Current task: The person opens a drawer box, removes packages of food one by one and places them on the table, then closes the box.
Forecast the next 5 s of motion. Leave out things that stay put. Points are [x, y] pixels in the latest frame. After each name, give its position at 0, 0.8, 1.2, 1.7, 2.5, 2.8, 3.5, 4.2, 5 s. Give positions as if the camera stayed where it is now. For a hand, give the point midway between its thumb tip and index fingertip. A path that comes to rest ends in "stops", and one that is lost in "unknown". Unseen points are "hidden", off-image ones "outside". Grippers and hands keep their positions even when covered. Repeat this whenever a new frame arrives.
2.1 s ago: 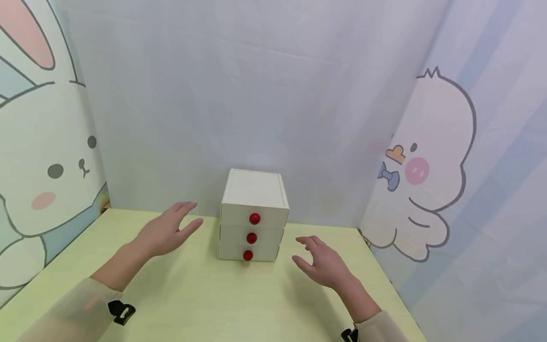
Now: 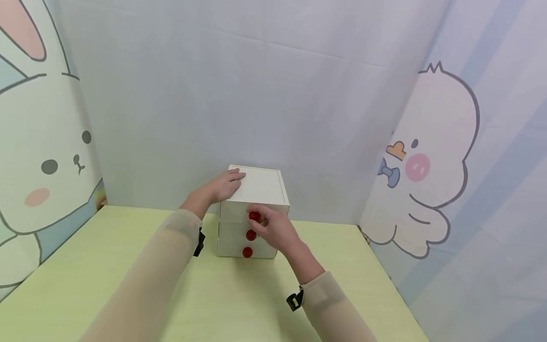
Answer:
right hand: [246, 219] [248, 221] [247, 221] [247, 222] [247, 226] [247, 228] [247, 231] [247, 234] [247, 236]

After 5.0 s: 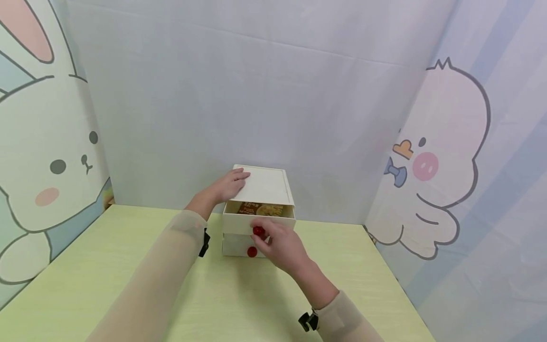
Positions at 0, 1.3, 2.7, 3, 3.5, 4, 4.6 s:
right hand: [251, 236] [252, 242] [251, 247] [251, 247] [251, 250] stops

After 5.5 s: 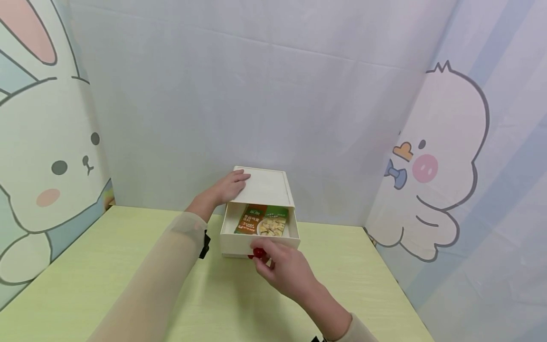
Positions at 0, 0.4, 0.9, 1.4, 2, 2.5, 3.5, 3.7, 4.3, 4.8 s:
right hand: [252, 258] [252, 260] [252, 262] [252, 265] [253, 269] [253, 272] [252, 280] [252, 281] [255, 275] [266, 227]

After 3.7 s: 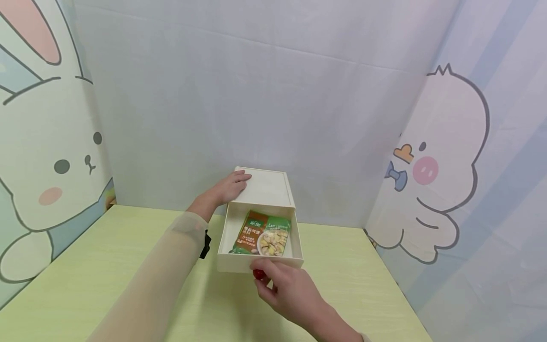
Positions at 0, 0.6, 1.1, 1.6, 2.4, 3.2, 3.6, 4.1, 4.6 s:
green and brown food packet: [262, 236] [262, 236] [262, 236] [262, 236] [258, 236] [258, 233] [259, 233] [267, 223] [298, 200]
right hand: [253, 281] [255, 275] [267, 227] [260, 236] [262, 240] [273, 224] [268, 227] [281, 218] [316, 195]

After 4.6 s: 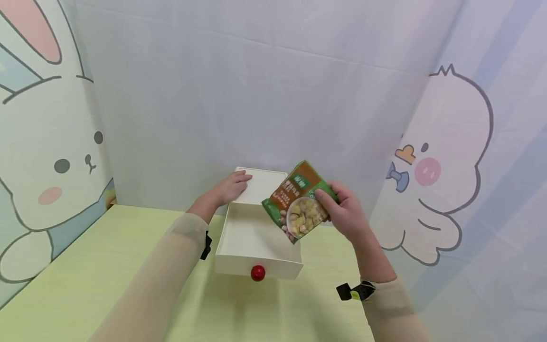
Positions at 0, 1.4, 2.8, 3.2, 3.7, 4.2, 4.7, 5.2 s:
green and brown food packet: [300, 201] [333, 226] [324, 236] stops
right hand: [317, 196] [346, 221] [353, 240] [353, 236] [333, 217] [309, 211] [285, 234] [260, 274]

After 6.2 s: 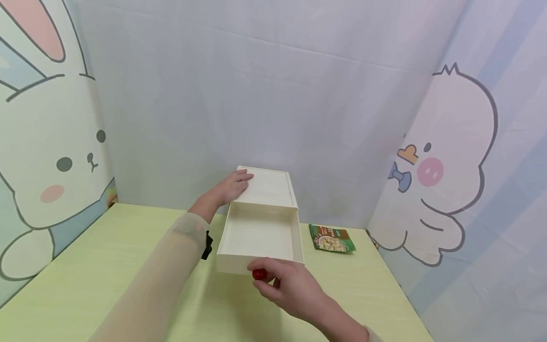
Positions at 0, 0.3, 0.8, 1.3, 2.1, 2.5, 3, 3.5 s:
white top drawer with red knob: [261, 245] [260, 244] [260, 242] [260, 239] [260, 233] [260, 230] [261, 228] [261, 224]
right hand: [251, 282] [251, 280] [251, 275] [251, 270] [252, 259] [252, 253] [253, 246] [253, 239]

